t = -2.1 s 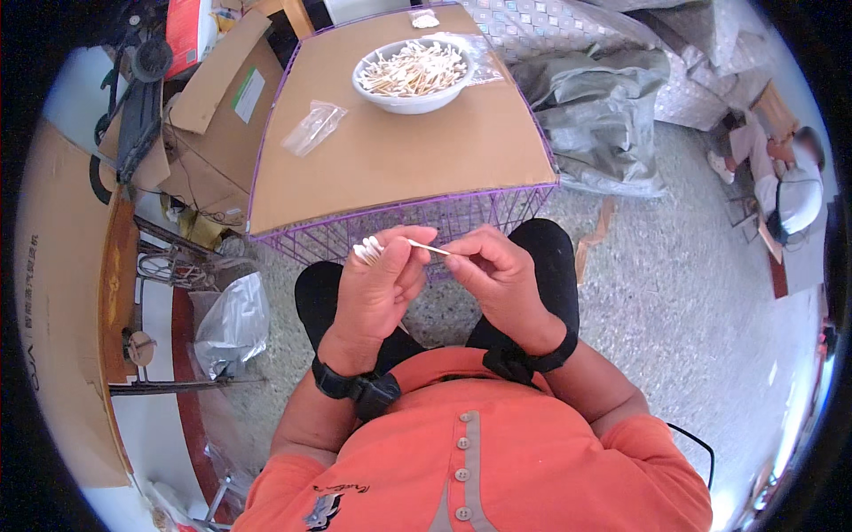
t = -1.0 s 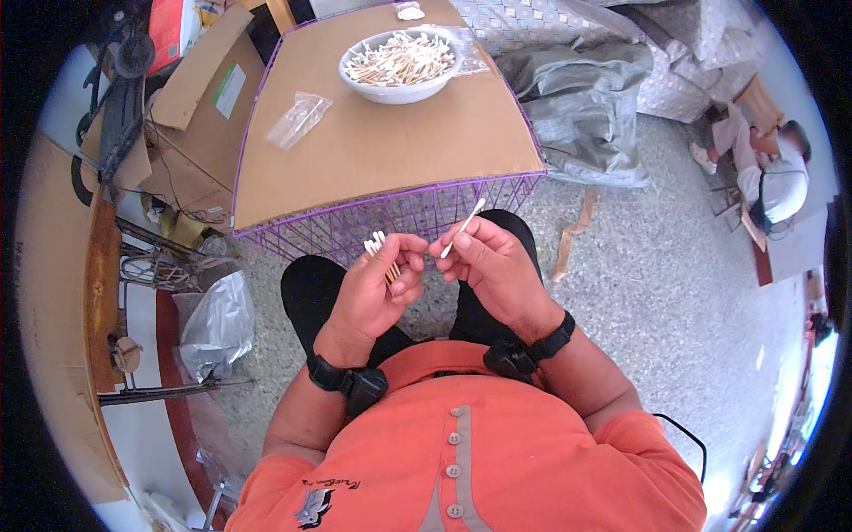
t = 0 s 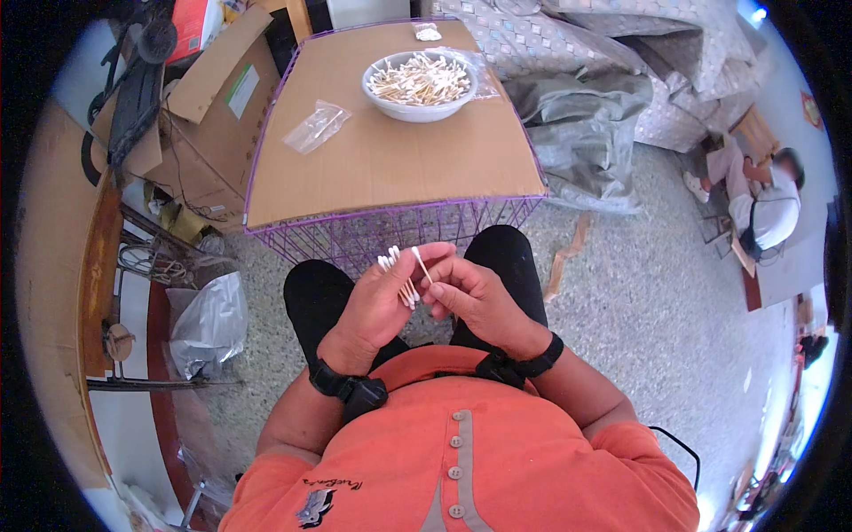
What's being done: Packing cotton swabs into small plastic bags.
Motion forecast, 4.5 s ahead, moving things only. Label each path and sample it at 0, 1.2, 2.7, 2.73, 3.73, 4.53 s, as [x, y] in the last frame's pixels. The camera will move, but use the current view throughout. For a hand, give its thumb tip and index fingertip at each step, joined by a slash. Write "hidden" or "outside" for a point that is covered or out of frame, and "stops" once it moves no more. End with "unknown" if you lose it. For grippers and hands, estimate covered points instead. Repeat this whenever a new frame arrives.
bunch of cotton swabs: [399, 277] [367, 272] [331, 184] [332, 184] [335, 177] [371, 153]
left hand: [405, 250]/[446, 251] [370, 249]/[402, 249] [342, 171]/[351, 169] [343, 171]/[351, 169] [345, 166]/[354, 167] [390, 143]/[402, 143]
right hand: [433, 286]/[432, 291] [448, 300]/[441, 297] [431, 97]/[432, 94] [430, 98]/[433, 95] [421, 80]/[424, 76] [417, 168]/[421, 166]

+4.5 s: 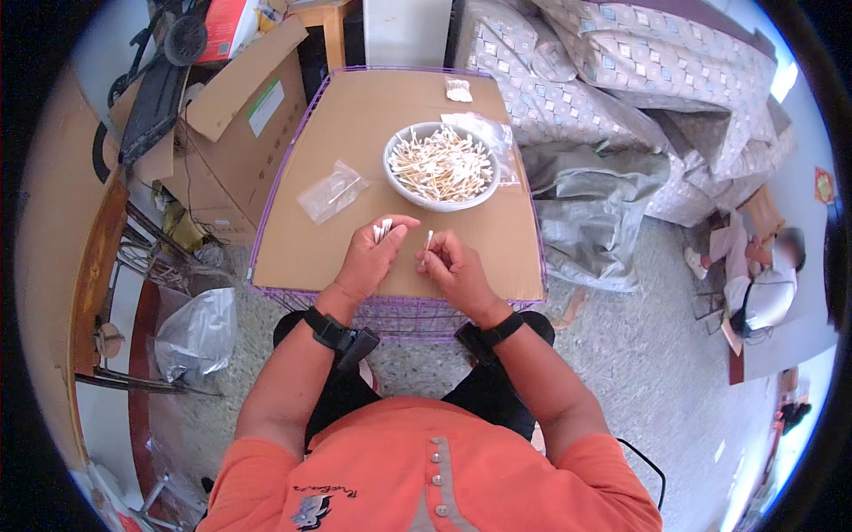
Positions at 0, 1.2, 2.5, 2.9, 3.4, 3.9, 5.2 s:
left hand: [402, 227]/[414, 226] [402, 241]/[408, 239] [410, 246]/[413, 245] [408, 247]/[412, 244] [401, 241]/[406, 240] [406, 244]/[410, 244] [408, 245]/[411, 248]

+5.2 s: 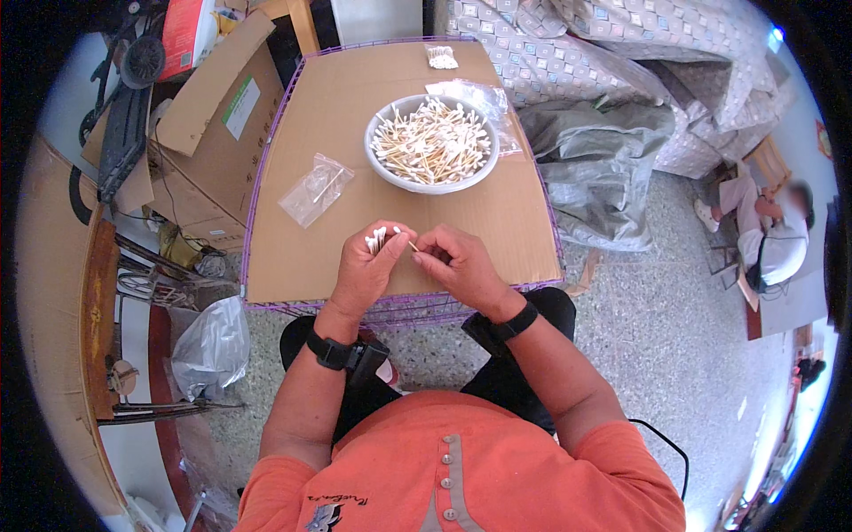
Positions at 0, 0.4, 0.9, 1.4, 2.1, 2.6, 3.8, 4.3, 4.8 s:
bunch of cotton swabs: [377, 242] [377, 242] [378, 241] [364, 266] [316, 317] [333, 318] [345, 334] [376, 369] [394, 383]
single cotton swab: [410, 243] [410, 243] [415, 239] [404, 268] hidden hidden hidden hidden hidden
single cotton swab: hidden hidden hidden hidden hidden hidden [441, 307] [444, 363] [431, 369]
left hand: [404, 237]/[409, 239] [404, 237]/[409, 238] [407, 236]/[414, 237] [393, 257]/[399, 266] [319, 303]/[337, 308] [342, 305]/[363, 307] [379, 333]/[386, 309] [415, 368]/[418, 360] [429, 390]/[425, 390]
right hand: [418, 258]/[425, 251] [418, 258]/[425, 251] [425, 250]/[429, 244] [416, 280]/[421, 274] outside [475, 147]/[458, 130] [455, 316]/[454, 312] [459, 366]/[463, 362] [434, 378]/[434, 367]

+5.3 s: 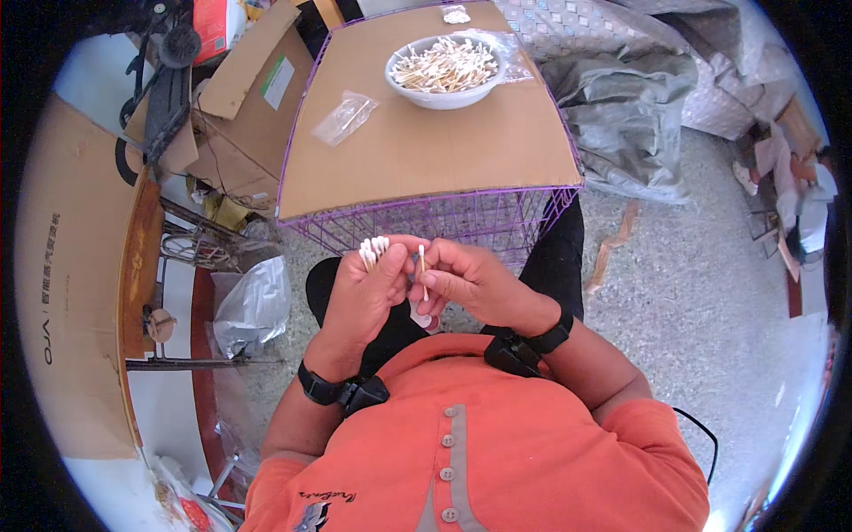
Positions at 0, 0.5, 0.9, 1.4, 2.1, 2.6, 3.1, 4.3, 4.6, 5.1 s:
bunch of cotton swabs: [374, 255] [392, 261] [387, 262] [399, 257] [409, 299] [382, 304] [387, 313] [397, 307] [397, 307] [407, 290]
left hand: [395, 244]/[416, 243] [425, 257]/[437, 258] [410, 257]/[425, 253] [417, 249]/[435, 259] [434, 298]/[437, 313] [401, 303]/[413, 316] [407, 322]/[420, 313] [392, 301]/[415, 314] [378, 302]/[406, 311] [405, 298]/[420, 310]
right hand: [425, 275]/[423, 281] [430, 277]/[431, 274] [420, 285]/[421, 288] [447, 267]/[444, 257] [418, 326]/[394, 273] [394, 298]/[371, 264] [389, 308]/[383, 302] [400, 294]/[395, 292] [404, 287]/[403, 285] [411, 283]/[406, 278]

